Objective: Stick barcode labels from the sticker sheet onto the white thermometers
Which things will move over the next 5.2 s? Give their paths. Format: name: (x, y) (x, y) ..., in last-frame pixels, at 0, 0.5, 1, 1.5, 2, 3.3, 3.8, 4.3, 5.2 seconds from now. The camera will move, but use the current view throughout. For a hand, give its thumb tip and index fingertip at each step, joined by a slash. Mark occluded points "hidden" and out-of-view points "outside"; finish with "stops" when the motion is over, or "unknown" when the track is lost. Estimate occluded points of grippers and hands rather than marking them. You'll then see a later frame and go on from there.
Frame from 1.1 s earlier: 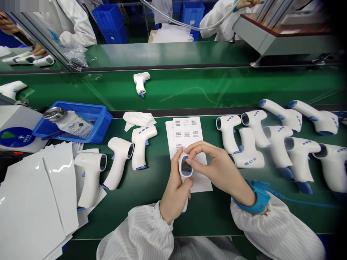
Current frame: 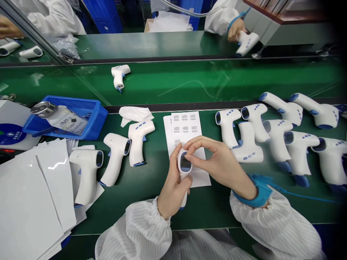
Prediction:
white infrared thermometer: (184, 172) (182, 171) (184, 172) (184, 172) (185, 173) (184, 171) (180, 171) (177, 168) (178, 171)
clear screen film sticker: (185, 162) (182, 161) (184, 161) (185, 162) (185, 161) (184, 160) (184, 161) (183, 160) (178, 157)
left hand: (191, 173)/(179, 144) (193, 183)/(178, 144) (192, 180)/(178, 144) (192, 182)/(179, 144) (189, 170)/(179, 145) (191, 178)/(180, 144) (182, 155)/(178, 146) (181, 157)/(177, 145) (188, 177)/(173, 143)
right hand: (188, 156)/(189, 158) (186, 163)/(187, 166) (187, 155)/(189, 158) (187, 154)/(189, 157) (188, 155)/(189, 157) (181, 159)/(181, 148) (189, 156)/(189, 151) (185, 162)/(191, 150) (189, 144)/(186, 138)

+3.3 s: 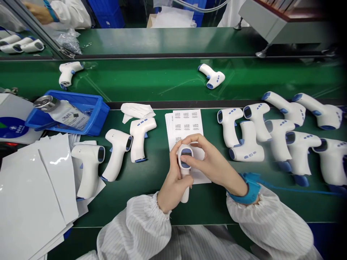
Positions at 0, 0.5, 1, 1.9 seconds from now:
white infrared thermometer: (185, 168) (181, 168) (179, 165) (179, 168)
clear screen film sticker: (186, 157) (185, 158) (185, 156) (180, 154)
left hand: (192, 175)/(181, 142) (184, 152)/(180, 143) (183, 154)/(179, 142) (189, 173)/(175, 140)
right hand: (183, 156)/(183, 145) (191, 153)/(191, 148) (186, 158)/(193, 148) (191, 141)/(189, 135)

